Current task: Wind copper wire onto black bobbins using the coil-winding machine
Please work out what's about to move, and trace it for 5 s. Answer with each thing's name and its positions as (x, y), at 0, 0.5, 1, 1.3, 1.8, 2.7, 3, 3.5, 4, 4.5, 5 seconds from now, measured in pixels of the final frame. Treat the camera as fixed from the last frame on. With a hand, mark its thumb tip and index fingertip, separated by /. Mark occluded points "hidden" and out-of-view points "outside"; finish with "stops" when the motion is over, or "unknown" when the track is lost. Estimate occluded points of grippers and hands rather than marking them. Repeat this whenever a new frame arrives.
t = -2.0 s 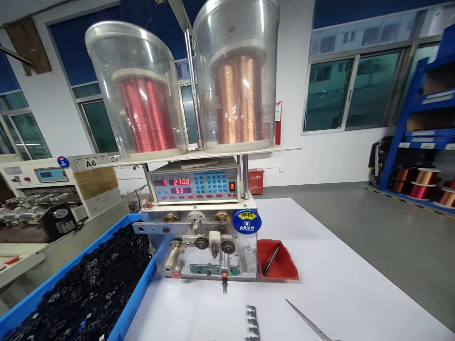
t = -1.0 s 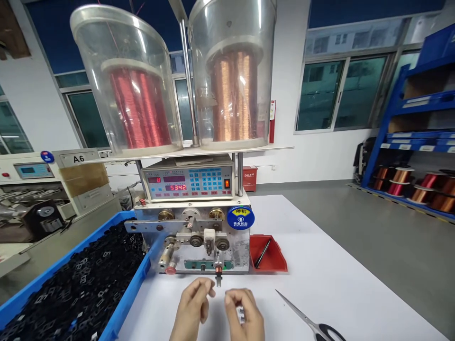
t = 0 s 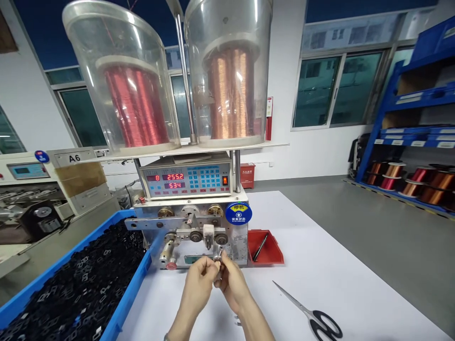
right hand: (223, 249)/(215, 263) (228, 261)/(231, 271) (254, 315)/(251, 321) (250, 327)/(247, 334) stops

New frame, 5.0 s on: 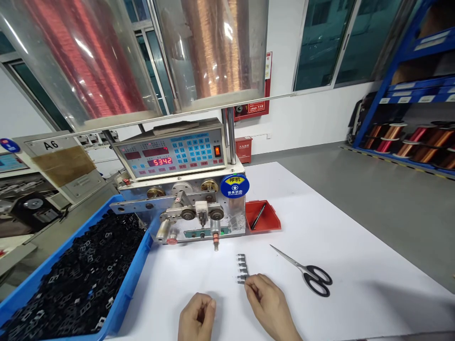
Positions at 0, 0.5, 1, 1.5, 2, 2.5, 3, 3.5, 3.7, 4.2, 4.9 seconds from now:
black bobbin wound with copper wire: (215, 238) (215, 238) (215, 238) (215, 238) (215, 238) (217, 237) (214, 238) (219, 282) (219, 282) (223, 282) (219, 287)
left hand: (213, 298)/(211, 314) (212, 298)/(210, 315) (212, 298)/(210, 314) (214, 297)/(211, 314) (202, 250)/(203, 253) (215, 230)/(213, 235) (215, 231)/(215, 235) (213, 278)/(213, 271) (216, 282)/(216, 276) (223, 280)/(228, 273) (216, 287)/(219, 276)
right hand: (251, 285)/(248, 293) (251, 285)/(248, 293) (251, 285)/(248, 292) (250, 285)/(248, 293) (231, 263)/(227, 272) (218, 285)/(218, 295) (216, 228)/(213, 232) (223, 277)/(224, 277) (222, 281)/(226, 291) (225, 275)/(227, 290) (248, 285)/(242, 291)

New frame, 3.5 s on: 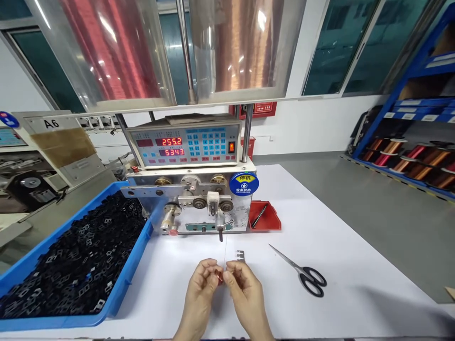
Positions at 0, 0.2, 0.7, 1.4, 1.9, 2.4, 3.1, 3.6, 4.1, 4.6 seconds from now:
black bobbin wound with copper wire: (220, 276) (219, 277) (223, 276) (218, 281) (221, 285) (216, 281) (214, 267) (218, 275) (217, 273) (218, 266)
small gray metal insert: hidden hidden hidden (238, 277) (228, 285) hidden hidden hidden hidden hidden
left hand: (216, 272)/(215, 265) (219, 276)/(218, 270) (225, 274)/(229, 268) (218, 280)/(220, 270) (224, 290)/(223, 277) (219, 280)/(223, 275) (215, 267)/(216, 257) (216, 273)/(216, 271) (217, 274)/(216, 269) (220, 269)/(216, 267)
right hand: (225, 271)/(225, 272) (223, 276)/(226, 285) (227, 269)/(227, 284) (247, 281)/(241, 287) (234, 292)/(222, 289) (223, 285)/(227, 286) (219, 273)/(217, 263) (225, 282)/(219, 267) (222, 278)/(217, 265) (223, 269)/(220, 270)

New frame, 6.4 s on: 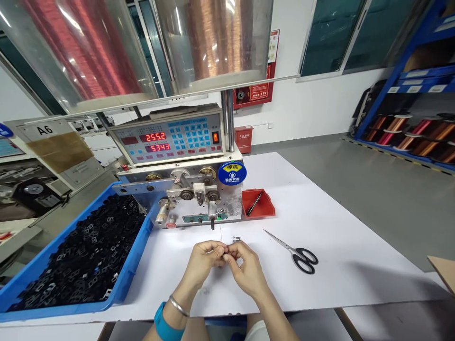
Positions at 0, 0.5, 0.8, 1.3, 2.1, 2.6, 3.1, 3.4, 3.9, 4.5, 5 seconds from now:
black bobbin wound with copper wire: (225, 252) (221, 258) (217, 262) (215, 267) (178, 263) stops
empty black bobbin: hidden hidden hidden hidden hidden hidden (162, 264) (195, 286) (198, 287) (212, 231) (212, 229)
black-handled scissors: (292, 251) (292, 251) (291, 253) (255, 263) (282, 253) (295, 249) stops
small metal retaining clip: hidden hidden hidden hidden (219, 266) (219, 266) (219, 266) (219, 266) (219, 266) (219, 266) (218, 256)
left hand: (227, 245)/(226, 249) (228, 244)/(225, 253) (220, 247)/(221, 257) (220, 254)/(221, 263) (177, 249)/(180, 256) (115, 247)/(122, 240) (151, 268)/(157, 264) (190, 291)/(193, 281) (194, 296)/(199, 272) (212, 233)/(215, 228) (212, 230)/(215, 225)
right hand: (228, 254)/(227, 255) (234, 236)/(234, 228) (306, 261)/(295, 256) (274, 276)/(257, 265) unknown

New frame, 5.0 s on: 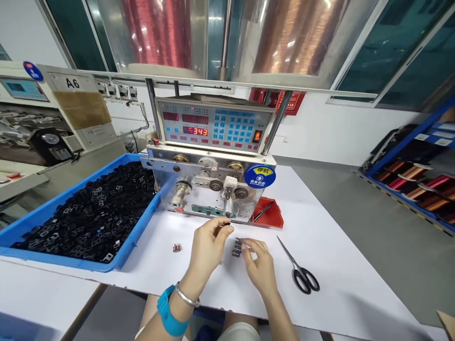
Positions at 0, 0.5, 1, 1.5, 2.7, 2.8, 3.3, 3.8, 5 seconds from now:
small metal retaining clip: (222, 251) (225, 240) (229, 227) stops
left hand: (229, 225)/(231, 221) (229, 214)/(215, 211) (229, 217)/(221, 210) (222, 212)/(223, 208) (220, 216)/(218, 203) (220, 216)/(217, 203) (229, 217)/(224, 221) (221, 205)/(215, 205) (228, 213)/(217, 218)
right hand: (246, 244)/(241, 241) (224, 257)/(219, 262) (229, 231)/(226, 236) (229, 226)/(227, 234) (263, 202)/(258, 216) (257, 206)/(257, 221) (224, 224)/(224, 234) (231, 218)/(231, 202) (231, 216)/(229, 208)

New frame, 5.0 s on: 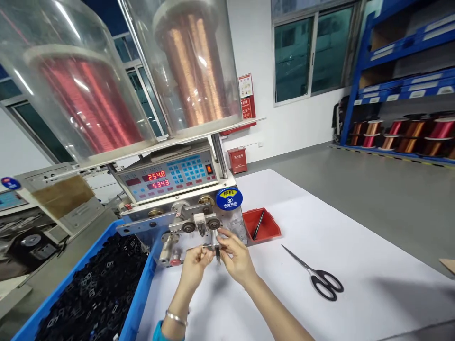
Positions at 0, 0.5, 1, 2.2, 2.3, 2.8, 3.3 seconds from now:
left hand: (215, 246)/(208, 256) (212, 247)/(208, 254) (209, 238)/(202, 248) (210, 237)/(200, 241) (210, 238)/(202, 245) (191, 276)/(187, 288) (168, 316)/(167, 315)
right hand: (220, 248)/(215, 240) (222, 248)/(215, 241) (222, 247)/(216, 239) (221, 247)/(216, 238) (221, 248)/(216, 238) (231, 253)/(228, 245) (224, 251)/(233, 262)

